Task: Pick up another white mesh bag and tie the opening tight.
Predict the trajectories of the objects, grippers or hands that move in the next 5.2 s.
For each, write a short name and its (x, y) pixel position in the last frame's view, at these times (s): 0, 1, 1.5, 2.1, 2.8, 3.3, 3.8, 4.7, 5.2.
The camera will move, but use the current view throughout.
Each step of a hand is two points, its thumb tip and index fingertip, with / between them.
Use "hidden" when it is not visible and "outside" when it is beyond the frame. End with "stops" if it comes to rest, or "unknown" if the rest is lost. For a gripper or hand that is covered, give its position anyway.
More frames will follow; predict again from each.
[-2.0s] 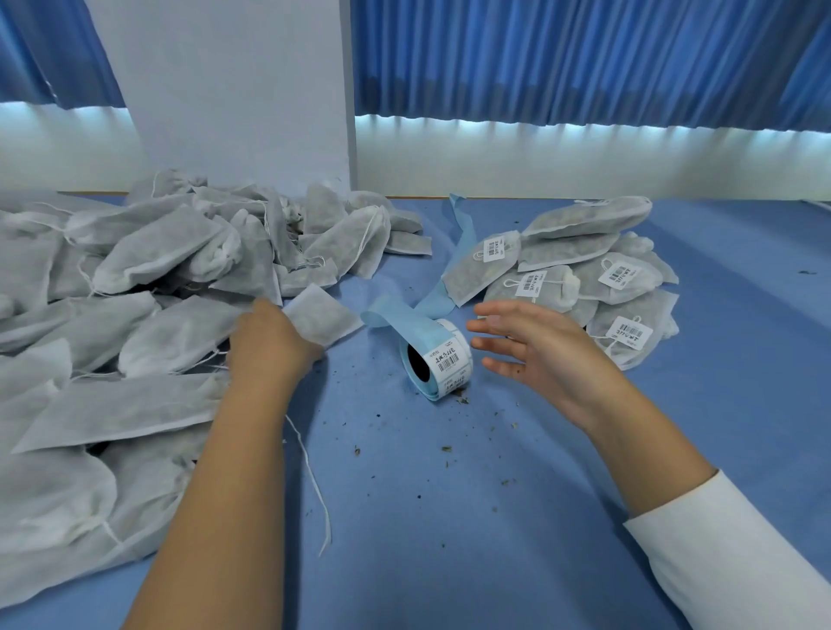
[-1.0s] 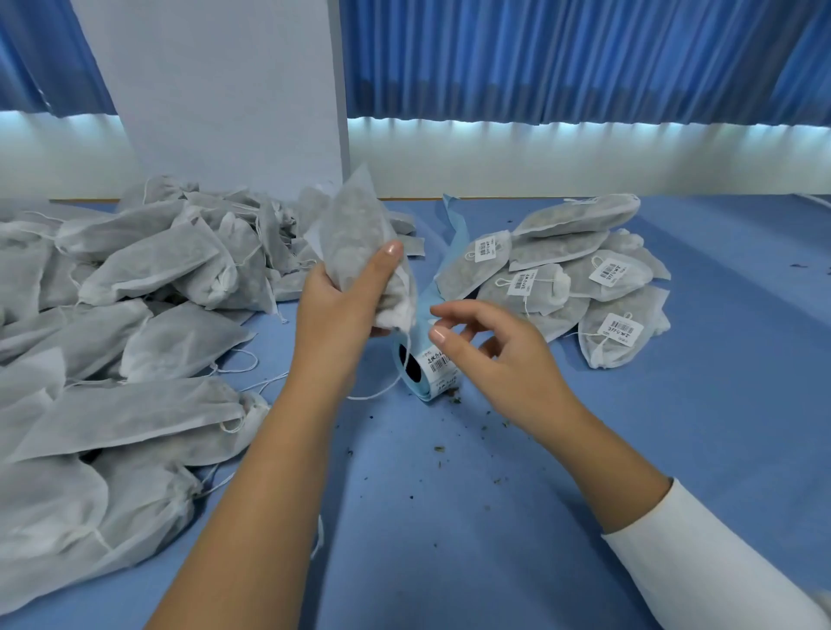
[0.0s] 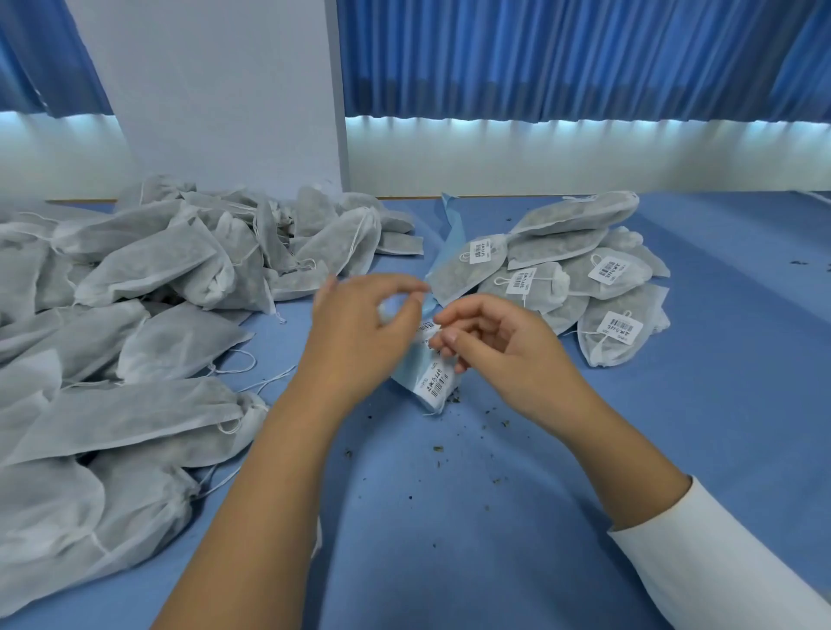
white mesh drawstring bag: (405, 357) (414, 411) (435, 437) (436, 426) (433, 426) (430, 429) (435, 438) (442, 428) (454, 438)
left hand: (421, 296)/(435, 288) (440, 307)/(451, 296) (470, 326)/(484, 348) (458, 318)/(472, 329) (454, 318)/(460, 328) (449, 317)/(450, 332) (455, 328)/(469, 349) (434, 310)/(452, 328) (475, 343)/(489, 337)
right hand: (447, 335)/(436, 327) (458, 318)/(452, 313) (466, 315)/(468, 283) (449, 329)/(460, 310) (465, 326)/(474, 299) (459, 326)/(451, 329) (467, 326)/(469, 318) (455, 323)/(454, 324) (466, 309)/(460, 313)

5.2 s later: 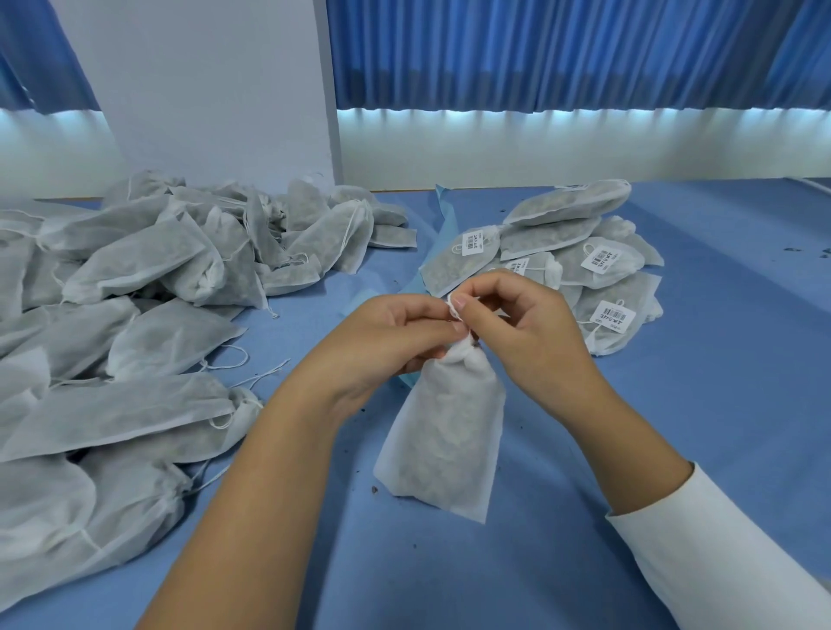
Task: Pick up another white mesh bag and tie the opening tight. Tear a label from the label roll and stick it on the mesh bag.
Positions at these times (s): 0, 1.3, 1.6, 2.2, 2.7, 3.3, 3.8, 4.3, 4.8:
white mesh drawstring bag: (445, 429) (411, 480) (412, 453) (437, 377) (409, 315) (430, 319) (396, 289) (351, 265) (400, 277)
label roll with blue backing: (410, 377) (410, 377) (410, 377) (410, 377) (410, 377) (410, 377) (410, 377) (408, 357) (396, 382)
white barcode label: hidden hidden hidden hidden hidden hidden hidden (417, 338) (404, 366)
left hand: (465, 333)/(479, 327) (462, 309)/(481, 325) (447, 308)/(468, 318) (417, 307)/(417, 294) (368, 269)/(368, 263) (435, 288)/(401, 264) (396, 277)/(374, 266) (331, 251)/(324, 257) (380, 258)/(394, 267)
right hand: (456, 300)/(450, 304) (495, 284)/(500, 287) (514, 274)/(515, 275) (503, 277)/(505, 280) (433, 330)/(432, 332) (456, 314)/(455, 316) (455, 304)/(457, 290) (429, 363)/(430, 293) (412, 385)/(400, 342)

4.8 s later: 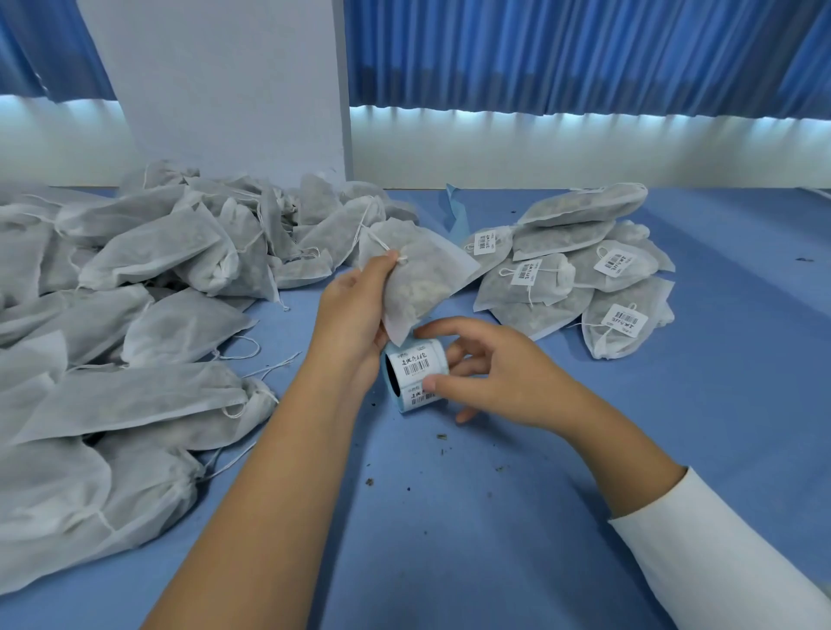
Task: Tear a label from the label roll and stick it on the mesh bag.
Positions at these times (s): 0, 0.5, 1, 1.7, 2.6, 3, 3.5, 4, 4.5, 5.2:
white mesh drawstring bag: (415, 273) (424, 279) (431, 280) (428, 284) (429, 298) (452, 322) (450, 317) (456, 321) (463, 315) (455, 302)
label roll with blue backing: (415, 375) (415, 378) (417, 381) (414, 378) (404, 360) stops
white barcode label: (417, 362) (417, 367) (419, 372) (425, 365) (488, 296) (471, 285) (470, 304) (475, 304) (469, 300) (456, 278)
left hand: (396, 254)/(410, 263) (406, 258)/(422, 271) (411, 259)/(422, 273) (408, 264)/(413, 284) (432, 282)/(416, 266) (466, 322)/(454, 281) (462, 331)/(446, 273) (481, 303)/(467, 281) (454, 278)/(456, 278) (444, 274)/(436, 274)
right hand: (425, 381)/(414, 338) (426, 361)/(415, 332) (431, 360)/(427, 346) (438, 354)/(439, 354) (503, 296)/(509, 274) (488, 286)/(495, 255) (484, 297)/(497, 259) (469, 304)/(496, 272) (488, 285)/(503, 278) (477, 292)/(495, 274)

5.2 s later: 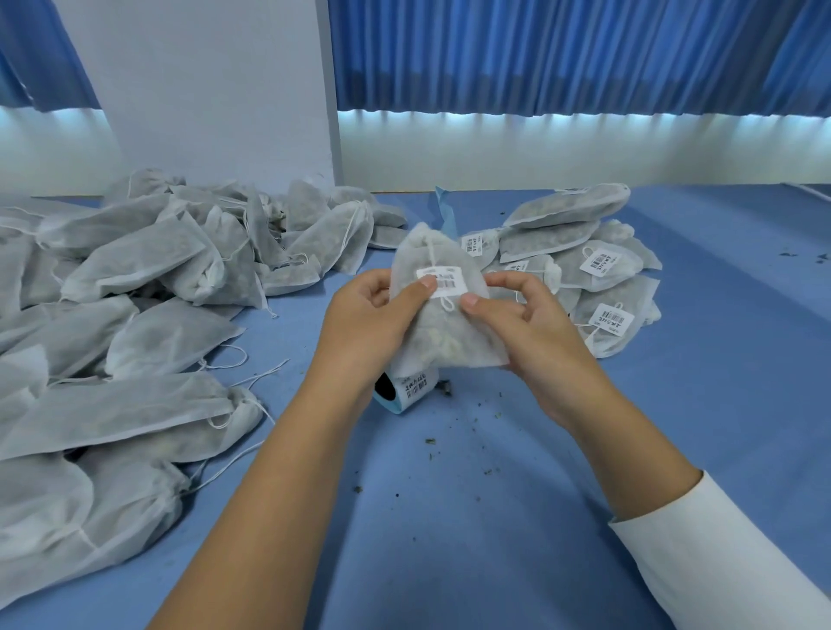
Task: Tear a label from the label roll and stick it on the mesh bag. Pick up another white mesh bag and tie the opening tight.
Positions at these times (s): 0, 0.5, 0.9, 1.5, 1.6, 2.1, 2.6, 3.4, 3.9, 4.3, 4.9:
white mesh drawstring bag: (441, 305) (465, 234) (466, 276) stops
white barcode label: (441, 282) (471, 213) (469, 271) stops
white mesh drawstring bag: (236, 260) (236, 260) (236, 260) (236, 260) (236, 260) (236, 260) (232, 258) (238, 258) (287, 253) (365, 258) (423, 286)
left hand: (428, 278)/(421, 278) (372, 255)/(384, 279) (338, 280)/(342, 273) (288, 331)/(294, 305) (290, 332)/(289, 303) (295, 314)/(266, 293) (292, 311)/(274, 304) (298, 290)/(278, 276) (299, 258)/(285, 257) (333, 236)/(333, 239) (373, 250)/(373, 254)
right hand: (461, 296)/(479, 277) (494, 290)/(481, 262) (464, 313)/(451, 287) (457, 329)/(442, 312) (456, 329)/(441, 313) (456, 338)/(437, 324) (456, 336)/(439, 322) (457, 336)/(440, 323) (455, 338)/(439, 323) (455, 332)/(451, 306) (462, 300)/(458, 292)

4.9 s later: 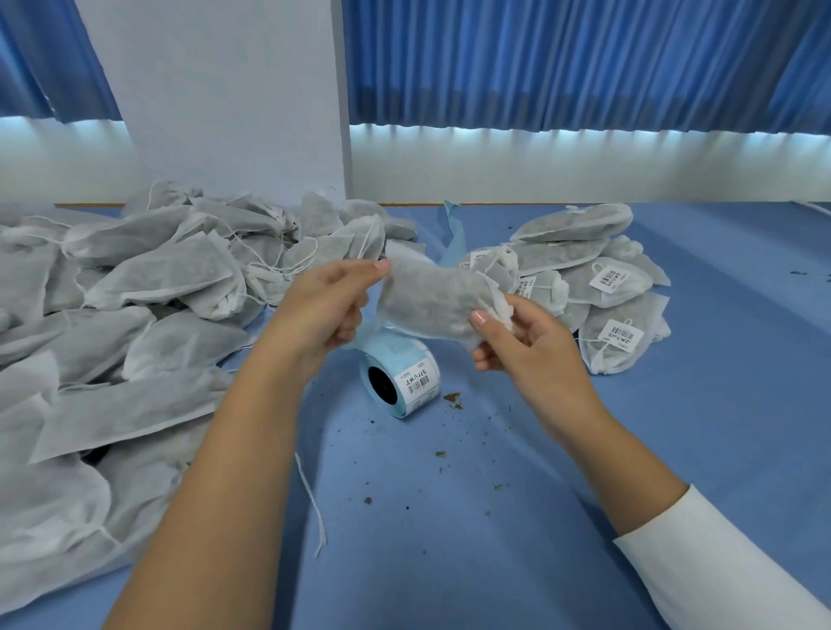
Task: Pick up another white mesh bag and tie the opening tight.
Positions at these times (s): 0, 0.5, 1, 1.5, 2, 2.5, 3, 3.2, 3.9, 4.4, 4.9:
white mesh drawstring bag: (439, 301) (432, 317) (383, 314) (402, 397) (398, 405) (398, 405) (402, 402) (403, 406) (405, 412) stops
left hand: (387, 264)/(387, 268) (464, 350)/(468, 292) (386, 325)/(425, 317) (461, 321)/(467, 333) (455, 326)/(459, 327) (450, 319)/(457, 344) (448, 319)/(457, 339) (453, 323)/(461, 341) (451, 329)/(445, 344) (459, 335)/(453, 351) (459, 325)/(453, 348)
right hand: (474, 315)/(470, 306) (459, 341)/(443, 317) (459, 338)/(452, 338) (498, 301)/(493, 300) (472, 333)/(460, 331) (470, 334)/(476, 319) (454, 337)/(475, 324) (459, 341)/(472, 336) (456, 341)/(482, 325) (461, 343)/(458, 330) (464, 337)/(467, 335)

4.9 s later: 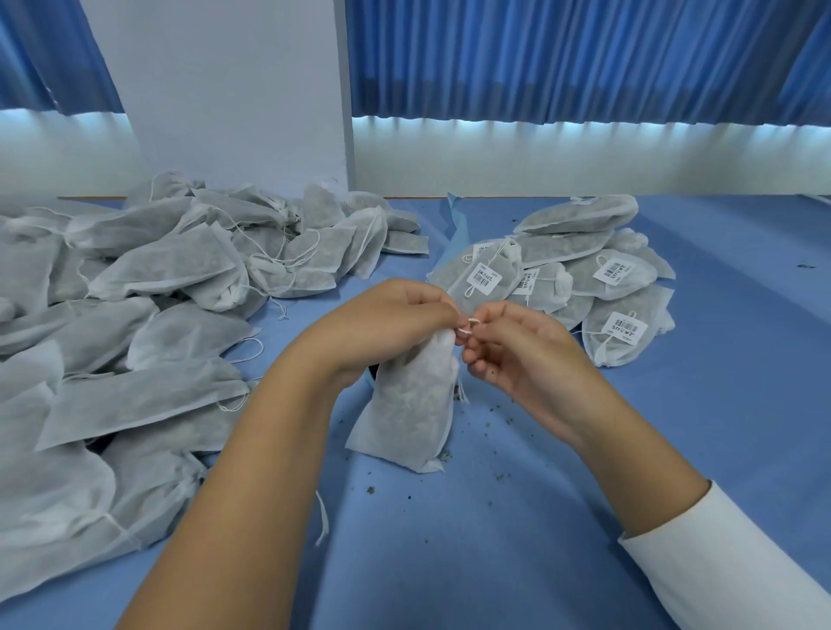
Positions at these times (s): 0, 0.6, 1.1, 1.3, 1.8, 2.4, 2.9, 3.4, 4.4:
left hand: (461, 316)/(455, 339) (467, 308)/(470, 327) (465, 308)/(470, 330) (466, 311)/(466, 332) (463, 308)/(460, 333) (457, 316)/(450, 341) (462, 301)/(471, 322) (467, 316)/(472, 330) (481, 308)/(485, 326)
right hand: (467, 328)/(470, 325) (489, 326)/(468, 319) (488, 325)/(464, 311) (474, 316)/(463, 309) (469, 320)/(493, 305) (465, 336)/(461, 336) (473, 317)/(461, 315) (481, 310)/(480, 317) (524, 283)/(511, 286)

